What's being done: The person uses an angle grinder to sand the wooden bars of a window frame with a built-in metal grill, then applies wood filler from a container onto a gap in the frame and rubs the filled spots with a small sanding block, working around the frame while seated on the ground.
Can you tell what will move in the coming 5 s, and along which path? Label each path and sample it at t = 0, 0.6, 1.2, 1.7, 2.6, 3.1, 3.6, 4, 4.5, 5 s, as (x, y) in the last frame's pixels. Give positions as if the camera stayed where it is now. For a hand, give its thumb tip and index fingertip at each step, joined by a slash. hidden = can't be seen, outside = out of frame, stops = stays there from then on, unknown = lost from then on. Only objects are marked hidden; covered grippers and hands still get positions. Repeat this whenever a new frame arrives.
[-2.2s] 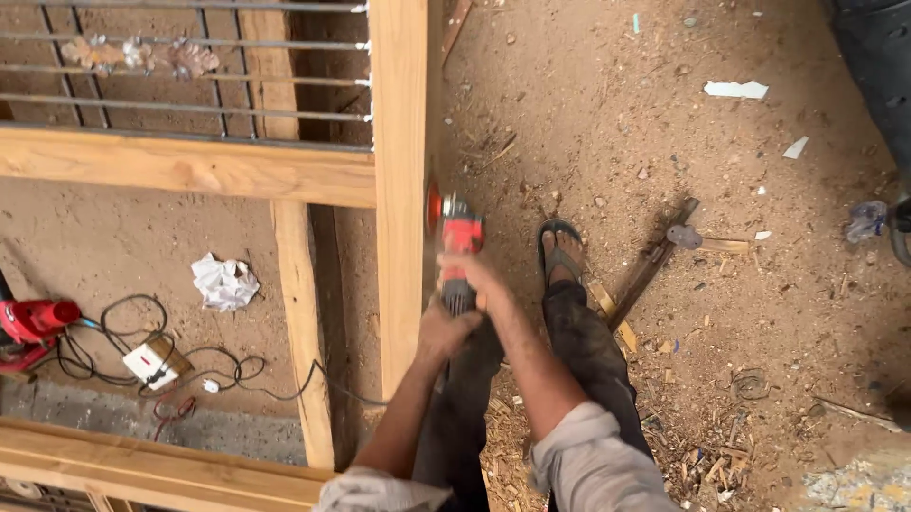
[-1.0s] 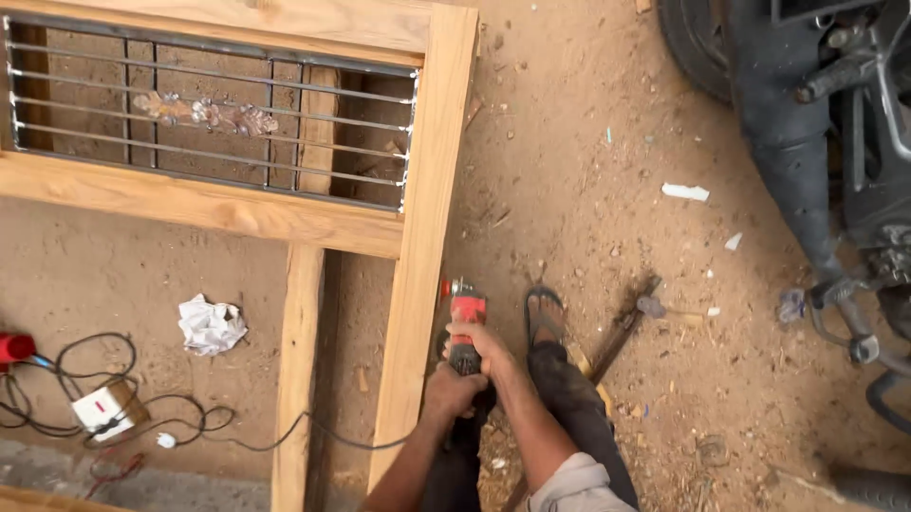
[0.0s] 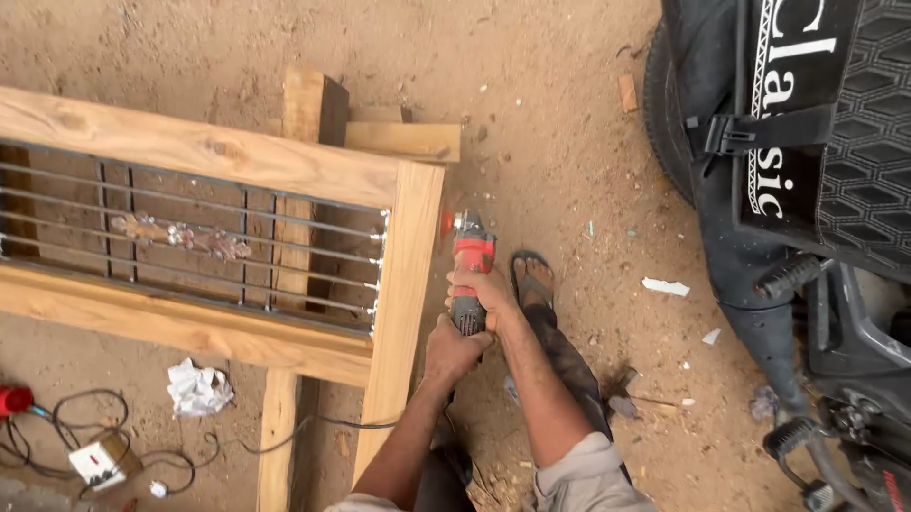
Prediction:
red and black angle grinder: (471, 266) (472, 259) (474, 262) (478, 243) (468, 246) (478, 236) (480, 267) (518, 161) (471, 113) (482, 121)
left hand: (488, 337)/(457, 325) (486, 330)/(455, 321) (489, 329)/(464, 323) (493, 305)/(466, 302) (487, 321)/(456, 312) (495, 307)/(461, 300) (510, 347)/(471, 338) (575, 222)/(539, 216) (533, 102)/(537, 118) (538, 98)/(542, 108)
right hand: (451, 276)/(456, 267) (451, 269)/(457, 259) (453, 269)/(461, 261) (460, 247)/(465, 245) (454, 258)/(454, 261) (461, 244)/(462, 247) (462, 276)/(464, 278) (502, 176)/(511, 176) (470, 143)/(482, 145) (483, 149)/(489, 142)

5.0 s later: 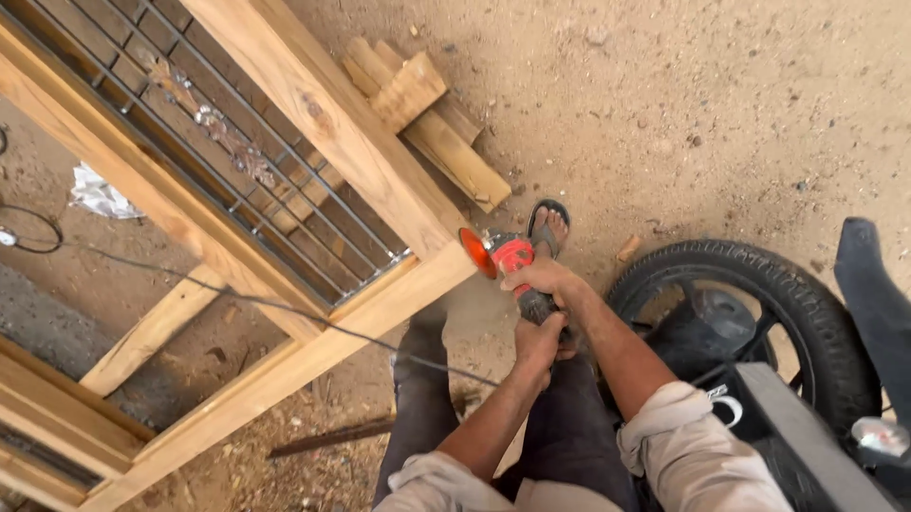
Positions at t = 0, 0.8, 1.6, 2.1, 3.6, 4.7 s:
red and black angle grinder: (520, 267) (516, 254) (518, 258) (512, 256) (511, 253) outside
left hand: (563, 310)/(560, 310) (555, 293)/(557, 301) (562, 304)/(559, 301) (558, 295)/(556, 289) (558, 311)/(553, 313) outside/(374, 9)
right hand: (504, 281)/(512, 270) (501, 269)/(506, 267) (502, 278)/(507, 275) (501, 271)/(503, 269) (503, 277)/(508, 273) outside

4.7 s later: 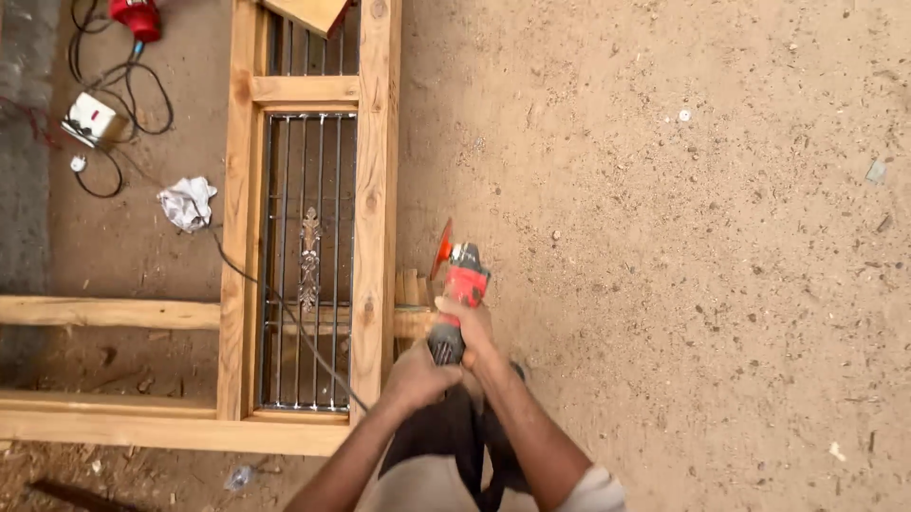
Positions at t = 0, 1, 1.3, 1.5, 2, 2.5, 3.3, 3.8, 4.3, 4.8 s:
red and black angle grinder: (461, 296) (421, 120) (423, 114) (421, 122) (422, 119) (417, 111) (420, 81) outside outside (272, 77)
left hand: (456, 367)/(438, 354) (432, 145)/(419, 156) (434, 147)/(418, 158) (434, 149)/(416, 161) (433, 147)/(420, 158) (429, 133)/(414, 139) (433, 117)/(403, 111) outside outside (308, 52)/(305, 83)
right hand: (439, 294)/(446, 288) (411, 132)/(413, 136) (409, 126)/(414, 129) (407, 127)/(412, 129) (409, 127)/(414, 131) (405, 125)/(407, 129) (410, 95)/(411, 103) outside outside outside

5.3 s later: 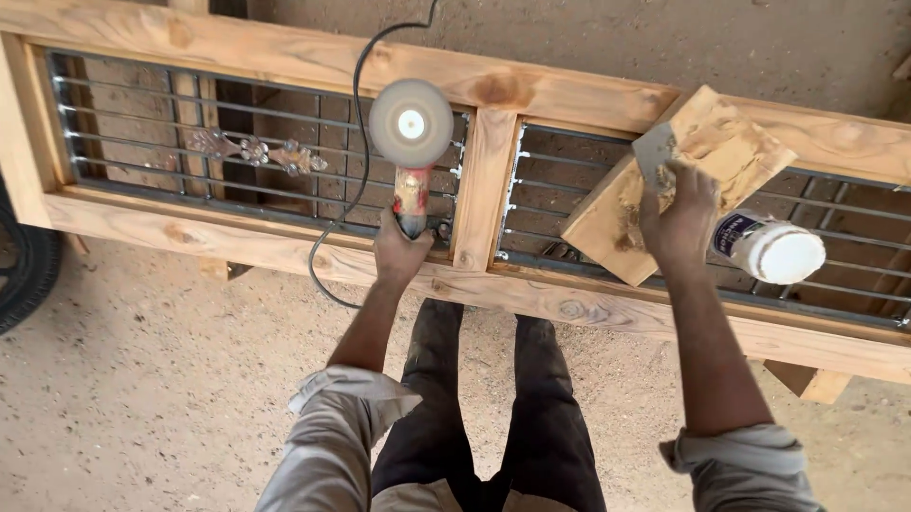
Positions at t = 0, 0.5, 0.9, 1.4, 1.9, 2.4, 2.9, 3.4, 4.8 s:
red and black angle grinder: (411, 185) (402, 184) (395, 186) (390, 186) (399, 182) (401, 188) (407, 186) (411, 185) (433, 176)
flat metal putty scraper: (653, 154) (657, 155) (648, 149) (663, 171) (742, 216) (694, 216) (713, 200) (725, 232) (517, 350)
left hand: (427, 231)/(395, 208) (407, 228)/(384, 210) (396, 227)/(374, 205) (392, 224)/(370, 198) (395, 223)/(370, 192) (398, 224)/(374, 197) (402, 224)/(376, 197) (402, 217)/(379, 189) (422, 279)/(405, 256)
right hand: (652, 187)/(669, 168) (668, 166)/(686, 123) (642, 158)/(649, 115) (666, 152)/(664, 157) (747, 231)/(752, 234) (699, 235)/(697, 212) (708, 234)/(718, 195) (721, 255)/(731, 223) (518, 375)/(530, 368)

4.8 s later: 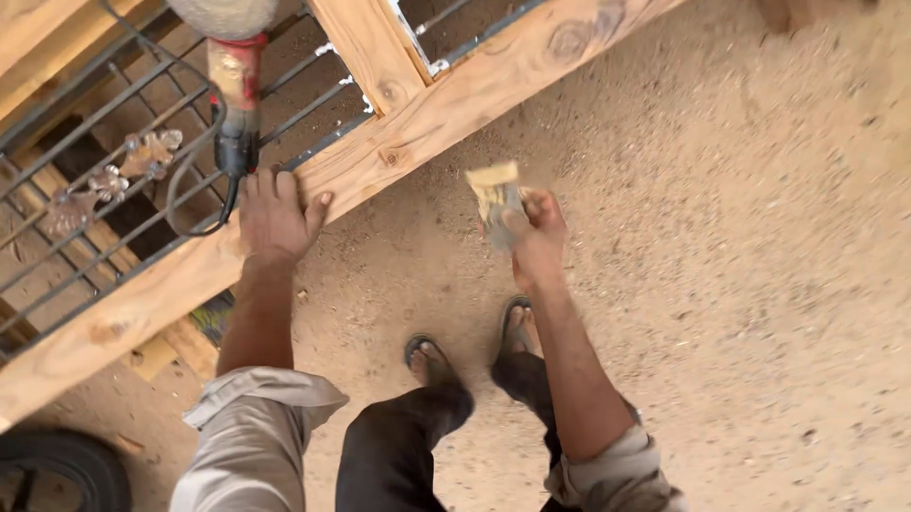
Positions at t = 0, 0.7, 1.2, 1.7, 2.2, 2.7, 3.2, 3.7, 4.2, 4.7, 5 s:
flat metal putty scraper: (497, 199) (467, 156) (450, 162) (481, 142) (433, 166) (434, 168) (428, 158) (422, 174) (468, 139) (472, 128) (431, 157)
left hand: (324, 197)/(289, 188) (319, 208)/(290, 200) (318, 197)/(295, 194) (313, 184)/(298, 190) (312, 186)/(299, 190) (303, 185)/(294, 187) stops
right hand: (507, 213)/(515, 194) (454, 164)/(469, 155) (446, 182)/(451, 156) (473, 154)/(478, 127) (442, 179)/(432, 158) (444, 186)/(435, 161) (425, 186)/(428, 156) (425, 195)/(412, 168) (462, 150)/(461, 135) (472, 160)/(468, 126) (440, 183)/(429, 155)

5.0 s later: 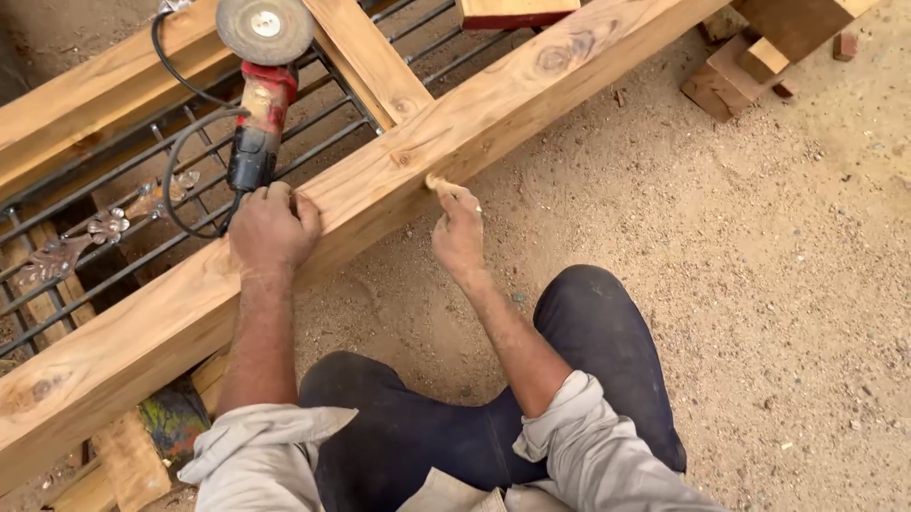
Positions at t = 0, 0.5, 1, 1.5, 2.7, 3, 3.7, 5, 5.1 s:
flat metal putty scraper: (438, 186) (461, 181) (442, 178) (448, 179) (434, 178) (410, 210) (438, 193) (454, 186) (436, 202)
right hand: (450, 216)/(436, 185) (472, 198)/(459, 175) (410, 209)/(437, 170) (449, 216)/(436, 176) (403, 212)/(430, 173) (418, 235)/(417, 196) (446, 221)/(431, 186) (441, 219)/(455, 177) (441, 229)/(440, 186)

